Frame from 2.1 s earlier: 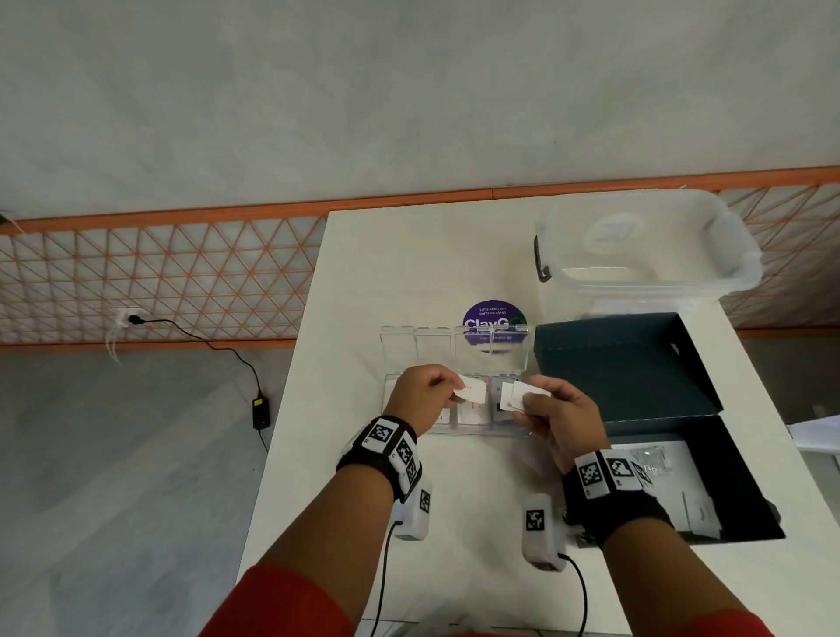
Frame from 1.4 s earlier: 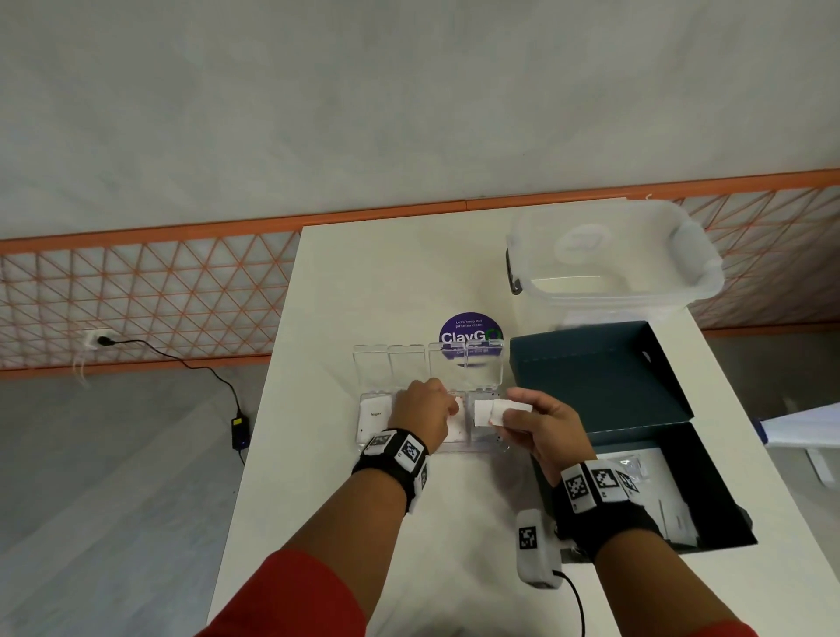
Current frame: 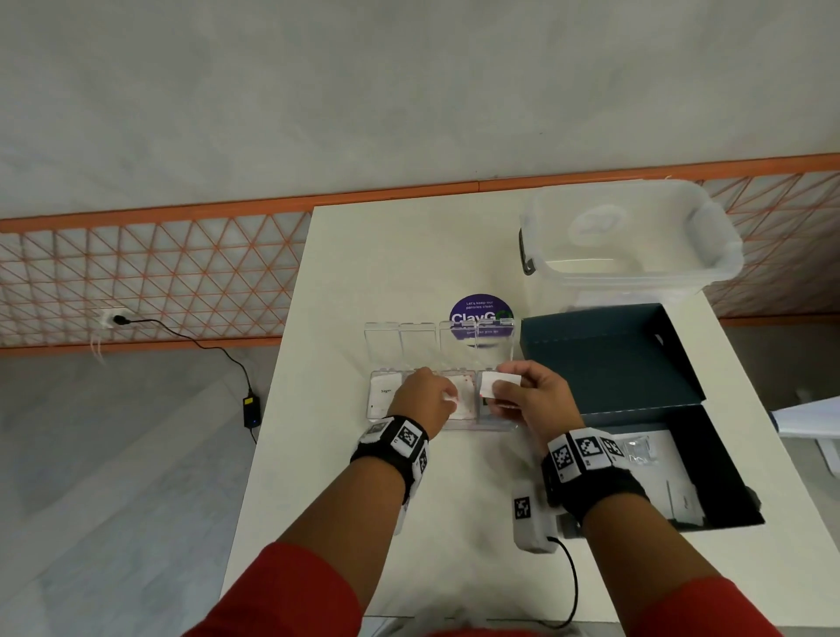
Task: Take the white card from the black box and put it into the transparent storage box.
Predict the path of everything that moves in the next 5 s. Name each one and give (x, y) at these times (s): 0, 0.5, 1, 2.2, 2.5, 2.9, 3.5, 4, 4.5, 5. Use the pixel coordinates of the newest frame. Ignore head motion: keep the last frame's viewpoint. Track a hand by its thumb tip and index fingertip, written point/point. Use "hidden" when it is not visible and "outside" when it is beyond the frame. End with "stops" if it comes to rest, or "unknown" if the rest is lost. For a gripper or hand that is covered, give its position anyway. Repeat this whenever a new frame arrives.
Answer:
white card with red print: (499, 385) (478, 381) (470, 372) (466, 383) (465, 385) (458, 393) stops
bunch of white cards: (660, 475) (660, 475) (660, 475) (660, 475) (660, 475) (660, 475) (660, 475) (660, 475) (679, 513) (662, 514)
left hand: (452, 398)/(456, 392) (467, 380)/(469, 376) (457, 377)/(461, 353) (448, 376)/(458, 378) (459, 391)/(456, 384) (451, 390)/(454, 383) (561, 437)/(562, 384) (571, 468)/(568, 408) stops
right hand: (495, 390)/(497, 376) (483, 384)/(483, 379) (489, 398)/(480, 387) (482, 382)/(472, 378) (479, 379)/(470, 370) (499, 344)/(493, 338) (603, 408)/(593, 408) (587, 504)/(580, 497) (610, 471)/(583, 462) (676, 501)/(672, 493)

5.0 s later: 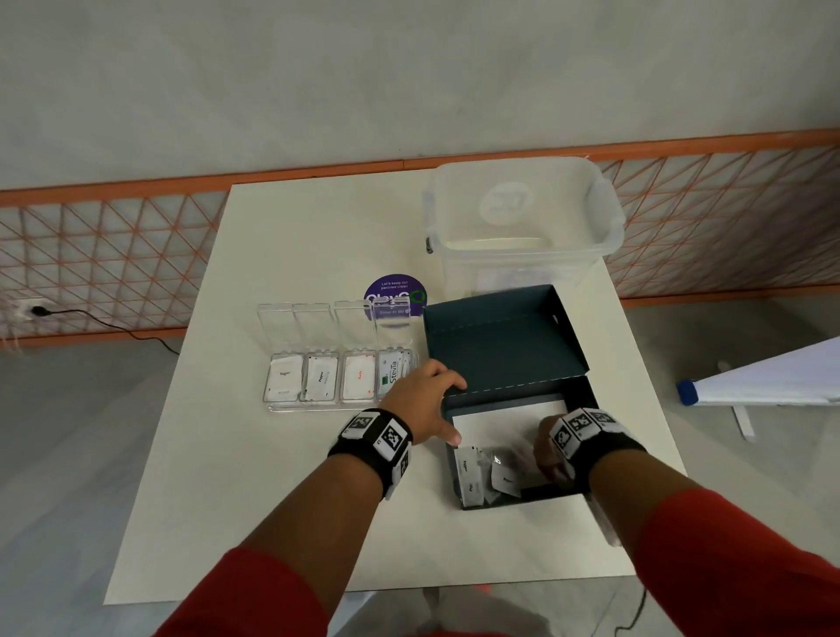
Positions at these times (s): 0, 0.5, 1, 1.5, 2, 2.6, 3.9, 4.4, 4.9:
bunch of white cards: (491, 475) (463, 460) (446, 427) (423, 384) (239, 336) (246, 306) (257, 322) (278, 320) (277, 315)
white card with dark print: hidden hidden hidden hidden hidden (311, 354) (326, 346) (304, 352) (323, 373)
left hand: (460, 438)/(462, 385) (461, 438)/(463, 384) (462, 439)/(463, 384) (459, 411)/(450, 372) (332, 353)/(328, 329) (311, 348)/(305, 342) (313, 341)/(306, 336) (305, 358)/(310, 342) (318, 372)/(332, 365)
right hand: (556, 466)/(557, 459) (489, 450)/(506, 440) (449, 488)/(482, 482) (469, 401)/(458, 397) (334, 352)/(334, 338) (327, 328)/(333, 312) (336, 346)/(337, 331) (351, 338)/(357, 325) (347, 339)/(357, 326)

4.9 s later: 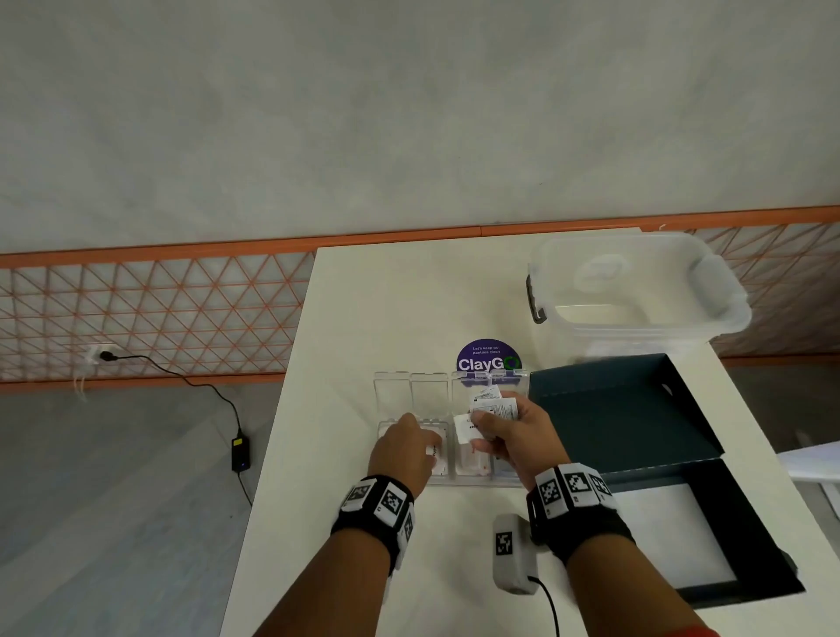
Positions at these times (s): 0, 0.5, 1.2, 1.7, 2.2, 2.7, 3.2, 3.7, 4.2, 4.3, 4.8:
bunch of white cards: (490, 411) (482, 409) (496, 421) (493, 424) (488, 420) (498, 424) (528, 427) (554, 418) (571, 421) (568, 422) (557, 420)
white card with dark print: (466, 428) (453, 425) (433, 436) (435, 447) stops
white Stevia card with green logo: hidden hidden hidden hidden (461, 431) (428, 438) (423, 432) (455, 410) (515, 444) (520, 447) (523, 452)
left hand: (431, 445)/(442, 437) (450, 424)/(449, 410) (420, 425)/(431, 416) (432, 446)/(440, 440) (461, 436)/(456, 417) (414, 421)/(418, 416) (418, 430)/(406, 414) (446, 418)/(444, 395) (501, 442)/(518, 426) (506, 440)/(517, 433) (514, 447)/(522, 434)
right hand: (472, 414)/(479, 400) (460, 427)/(464, 408) (484, 434)/(477, 420) (495, 436)/(480, 417) (469, 437)/(472, 422) (486, 435)/(487, 420) (514, 439)/(514, 426) (542, 427)/(542, 419) (559, 430)/(558, 420) (555, 430)/(555, 419) (544, 428)/(544, 417)

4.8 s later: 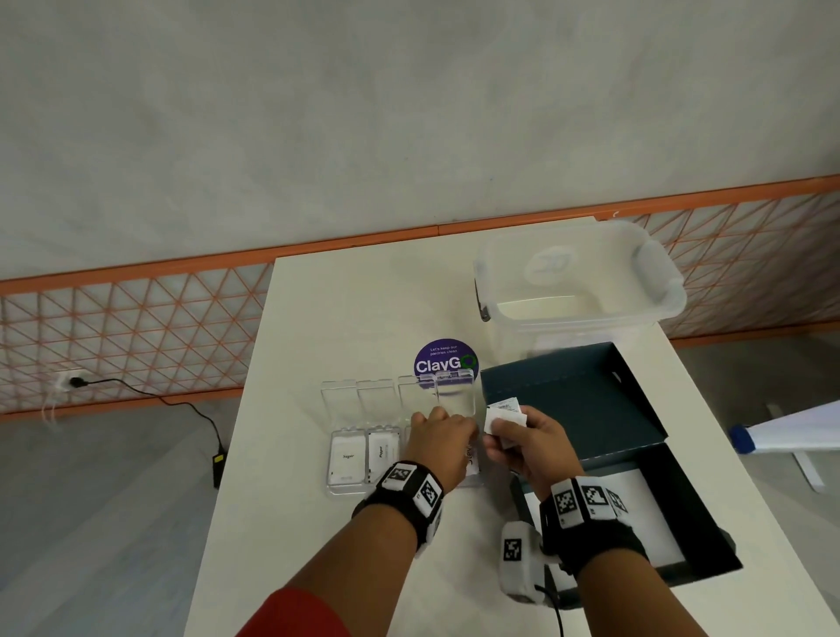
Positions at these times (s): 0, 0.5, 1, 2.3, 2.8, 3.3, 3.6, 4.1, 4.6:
bunch of white cards: (504, 416) (482, 420) (439, 420) (426, 425) (436, 442) (440, 441) (444, 440) (461, 438) (469, 438)
white Stevia card with green logo: (471, 452) (450, 461) (450, 461) (450, 461) hidden hidden hidden hidden hidden
left hand: (464, 447)/(473, 433) (447, 416)/(450, 401) (411, 429)/(414, 415) (419, 424)/(416, 402) (410, 436)/(424, 425) (419, 438)/(431, 426) (426, 436)/(433, 424) (459, 442)/(461, 423) (469, 443)/(465, 425)
right hand: (492, 426)/(492, 415) (475, 431)/(474, 419) (438, 427)/(441, 414) (444, 442)/(427, 434) (457, 441)/(464, 422) (458, 440)/(464, 442) (465, 440)/(463, 434) (475, 443)/(472, 449) (478, 450)/(476, 454)

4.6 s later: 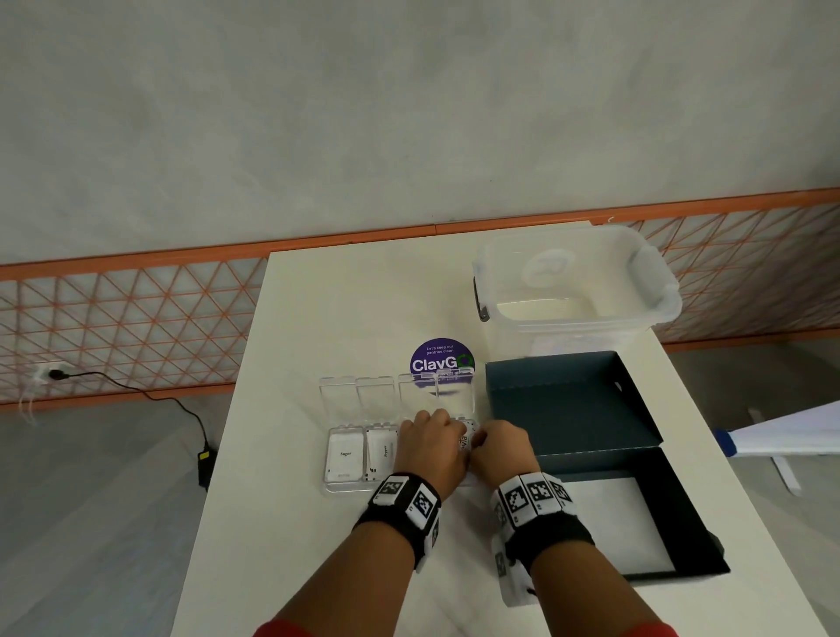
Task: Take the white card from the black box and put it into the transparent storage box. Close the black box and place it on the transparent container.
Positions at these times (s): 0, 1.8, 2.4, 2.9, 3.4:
black box with hinged lid: (589, 457) (596, 468) (604, 523) (603, 523) (679, 236)
left hand: (466, 442)/(462, 425) (511, 396)/(499, 417) (545, 524)/(500, 453) (540, 518)/(517, 487) (562, 202)/(528, 205)
right hand: (475, 450)/(472, 454) (652, 449)/(634, 430) (660, 515)/(632, 440) (652, 503)/(642, 491) (764, 201)/(726, 208)

